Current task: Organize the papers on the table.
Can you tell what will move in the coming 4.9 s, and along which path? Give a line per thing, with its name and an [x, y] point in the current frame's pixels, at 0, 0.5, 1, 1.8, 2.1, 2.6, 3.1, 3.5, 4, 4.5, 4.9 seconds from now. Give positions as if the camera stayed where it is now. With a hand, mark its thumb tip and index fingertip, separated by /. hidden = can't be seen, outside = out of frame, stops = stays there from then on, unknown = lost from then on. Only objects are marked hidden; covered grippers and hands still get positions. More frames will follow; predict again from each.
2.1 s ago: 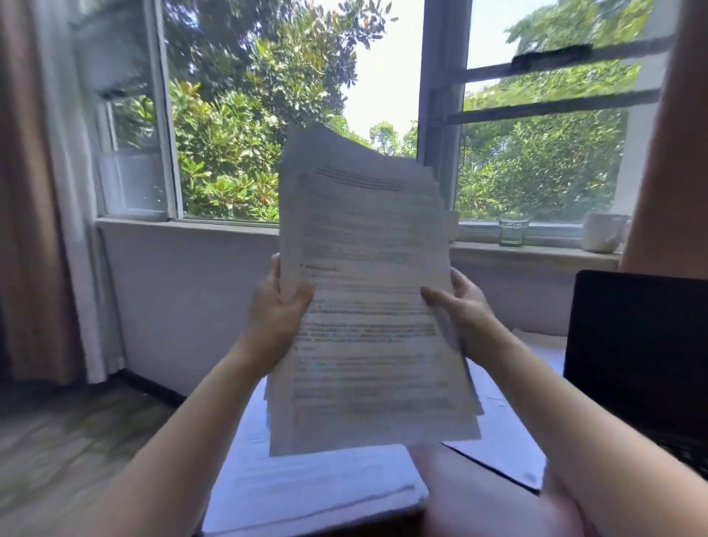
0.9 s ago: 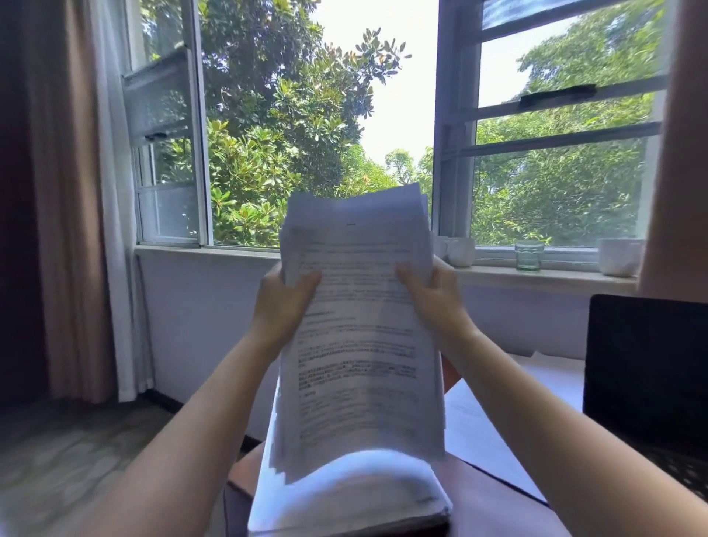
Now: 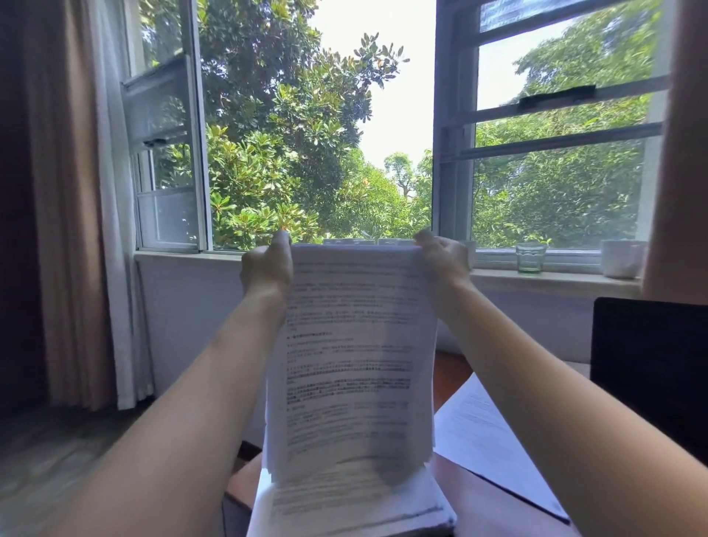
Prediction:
thick stack of printed papers: [352, 357] [350, 364] [351, 358] [351, 355] [350, 353] [358, 344] [393, 438] [375, 448] [374, 454] [384, 428] [388, 451]
printed form sheets: [481, 437] [481, 437] [481, 437] [481, 437] [481, 437] [481, 437] [481, 437] [481, 437] [482, 448] [506, 444] [496, 432]
left hand: [283, 232]/[289, 255] [273, 242]/[281, 265] [259, 217]/[271, 256] [317, 359]/[305, 362] [318, 357]/[305, 364] [321, 359]/[325, 362] [348, 435]/[356, 420] [328, 440]/[336, 429] [336, 444]/[333, 434] [339, 425]/[340, 416] [342, 441]/[343, 427]
right hand: [415, 234]/[407, 248] [409, 232]/[412, 230] [392, 326]/[396, 328] [394, 354]/[392, 335] [391, 361]/[386, 349] [391, 340]/[387, 348] [441, 416]/[445, 428] [475, 472]/[480, 447] [494, 471]/[488, 461] [488, 467]/[487, 444] [487, 447]/[483, 436]

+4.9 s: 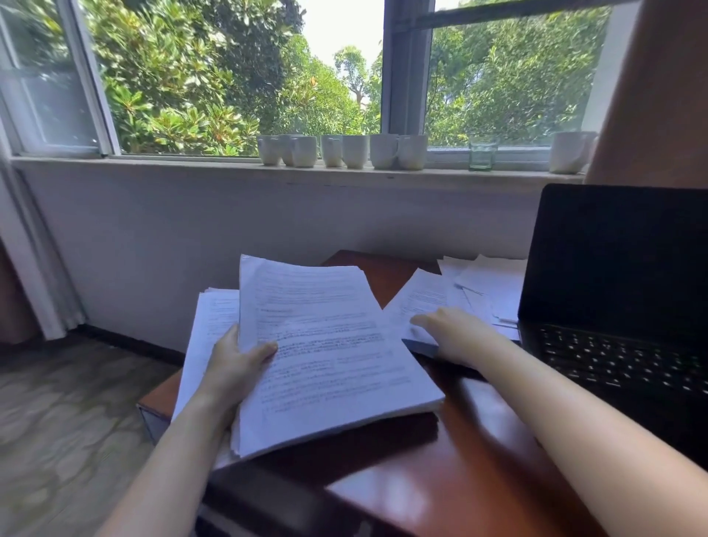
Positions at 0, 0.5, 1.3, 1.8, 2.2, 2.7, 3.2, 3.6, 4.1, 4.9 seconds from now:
thick stack of printed papers: [326, 349] [325, 357] [326, 362] [329, 386] [330, 397] [325, 381] [343, 367] [393, 276] [390, 309] [387, 313]
printed form sheets: [434, 304] [427, 303] [344, 301] [325, 360] [322, 359] [326, 361] [352, 324] [399, 247] [381, 263] [383, 265]
left hand: [276, 343]/[276, 330] [273, 340]/[278, 331] [272, 342]/[278, 339] [275, 351]/[279, 347] [277, 345]/[283, 349] [279, 337]/[282, 342] [294, 306]/[291, 291] [347, 255]/[339, 243] [353, 283]/[352, 271] [350, 292]/[346, 284]
right hand: [426, 337]/[422, 327] [436, 346]/[431, 328] [400, 311]/[424, 321] [371, 343]/[366, 339] [407, 347]/[386, 327] [405, 344]/[383, 333] [413, 333]/[413, 326] [475, 275]/[471, 275] [463, 288]/[490, 292] [504, 278]/[493, 278]

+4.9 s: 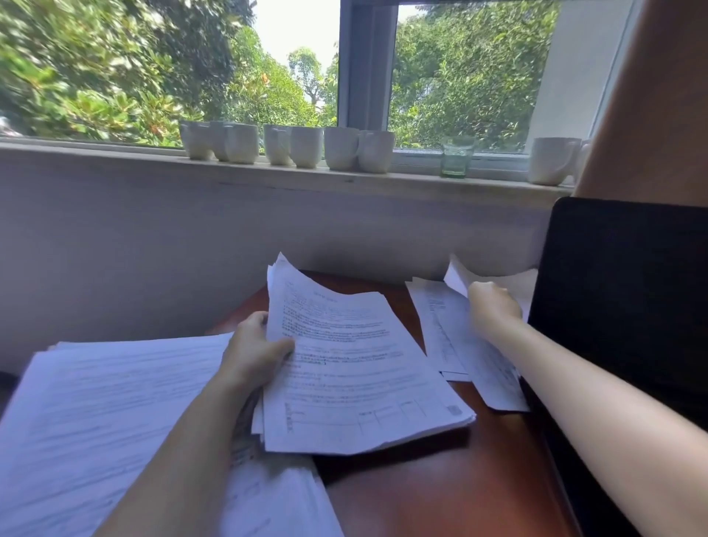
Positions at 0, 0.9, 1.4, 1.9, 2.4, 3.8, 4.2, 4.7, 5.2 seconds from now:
thick stack of printed papers: [348, 371] [324, 363] [298, 346] [303, 356] [309, 360] [303, 380] [252, 384] [245, 415] [240, 408]
printed form sheets: [348, 360] [324, 354] [294, 335] [303, 347] [309, 352] [304, 368] [251, 365] [265, 433] [281, 438]
bunch of dense text pages: [492, 288] [496, 295] [489, 295] [478, 299] [495, 296] [347, 236] [398, 353] [329, 368] [350, 365]
sheet with black oval stamp: [476, 349] [420, 325] stops
left hand: [295, 344]/[289, 328] [263, 337]/[266, 329] [235, 314]/[232, 304] [237, 341]/[243, 332] [241, 342]/[253, 336] [232, 303]/[219, 314] [201, 278]/[227, 309] [242, 311]/[230, 321] [239, 343]/[235, 328]
right hand: [494, 312]/[483, 314] [429, 316]/[431, 327] [494, 329]/[486, 322] [465, 337]/[477, 336] [495, 323]/[490, 314] [430, 179]/[433, 198] [419, 245]/[396, 259] [316, 282]/[291, 277] [310, 274]/[293, 279]

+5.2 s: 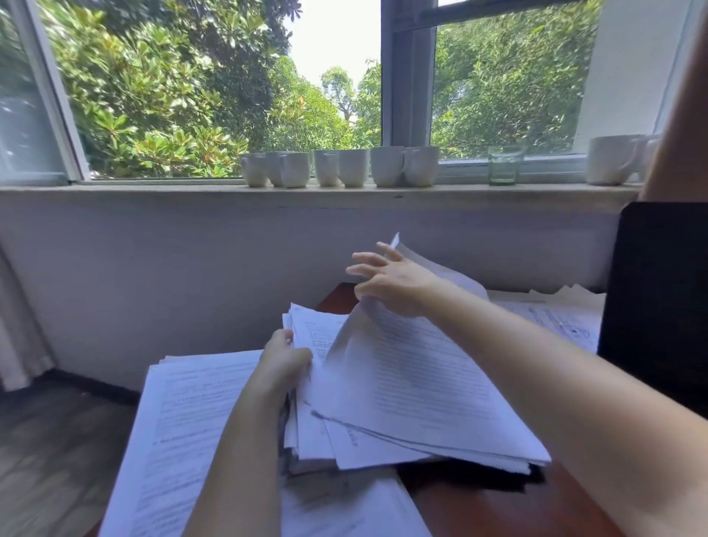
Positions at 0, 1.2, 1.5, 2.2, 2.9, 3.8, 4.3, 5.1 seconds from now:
thick stack of printed papers: [315, 415] [370, 391] [375, 387] [378, 397] [380, 434] [381, 408] [387, 407] [390, 410]
bunch of dense text pages: [415, 376] [373, 380] [377, 376] [378, 386] [329, 436] hidden hidden hidden
sheet with black oval stamp: [548, 321] [548, 321] [499, 327] [439, 254] [402, 379] [384, 395] [390, 396] [435, 437]
form with table and QR code: hidden hidden hidden hidden [561, 341] [561, 341] [552, 332] [365, 407]
left hand: [311, 355]/[306, 342] [325, 363]/[307, 349] [322, 363]/[309, 339] [323, 369]/[331, 357] [328, 380]/[332, 370] [315, 371]/[321, 368] [322, 366]/[317, 354] [316, 337]/[319, 354]
right hand: [371, 289]/[354, 294] [435, 368]/[424, 370] [476, 375]/[466, 325] [464, 272]/[469, 284] [497, 352]/[495, 318] [448, 348]/[433, 345] [552, 348]/[543, 341] [343, 375]/[359, 373]

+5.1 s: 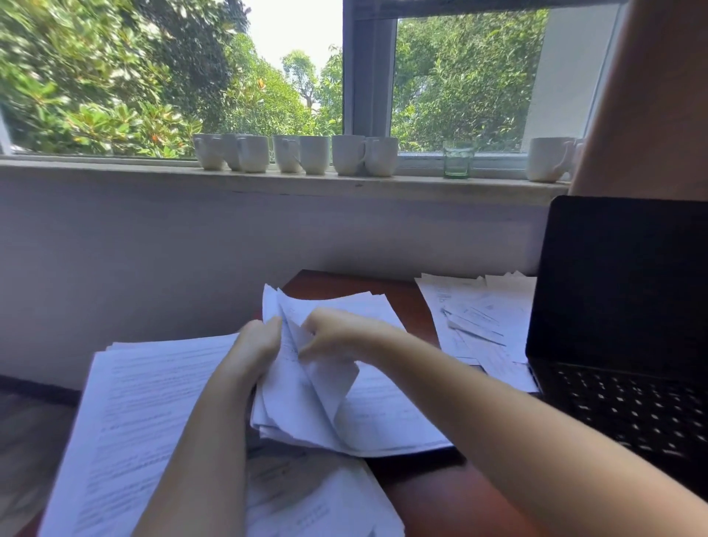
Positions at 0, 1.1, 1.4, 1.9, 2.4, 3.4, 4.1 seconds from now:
thick stack of printed papers: [348, 387] [352, 380] [350, 377] [346, 375] [340, 373] [328, 398] [319, 394]
form with table and QR code: [321, 371] [354, 362] [355, 363] [351, 367] [344, 364] [301, 407] [304, 405]
sheets with red stamp: [487, 321] [491, 312] [462, 300] [423, 324] [437, 319] [368, 360] [382, 345]
left hand: [276, 320]/[279, 337] [284, 348]/[287, 343] [283, 346]/[291, 341] [286, 344]/[286, 338] [280, 342]/[283, 337] [283, 353]/[286, 336] [291, 348]/[290, 331]
right hand: [302, 354]/[318, 351] [493, 321]/[488, 315] [440, 313]/[433, 306] [408, 311]/[415, 317] [492, 312]/[479, 301] [428, 358]/[411, 340] [444, 328]/[438, 331]

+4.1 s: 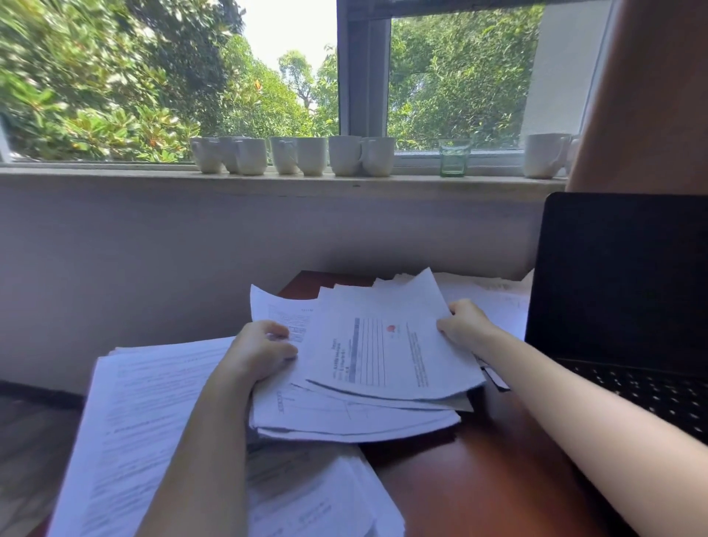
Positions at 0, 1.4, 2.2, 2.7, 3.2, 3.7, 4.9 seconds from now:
thick stack of printed papers: [321, 393] [340, 377] [326, 371] stops
sheets with red stamp: [382, 343] [340, 364] [325, 363] [330, 376] hidden hidden hidden
blank white sheet: [492, 304] [492, 304] [425, 270] [364, 265] [334, 359] [326, 356] [326, 358]
printed text sheet: hidden hidden [460, 322] [460, 322] [460, 322] [448, 307] [410, 276]
left hand: [292, 348]/[290, 332] [275, 343]/[266, 346] [254, 343]/[258, 342] [260, 323]/[257, 340] [258, 347]/[255, 351] stops
right hand: [443, 325]/[437, 329] [395, 354]/[381, 351] [459, 292]/[459, 304] [423, 273]/[414, 268] [398, 366]/[385, 369] [408, 329]/[426, 321] [431, 283]/[427, 287]

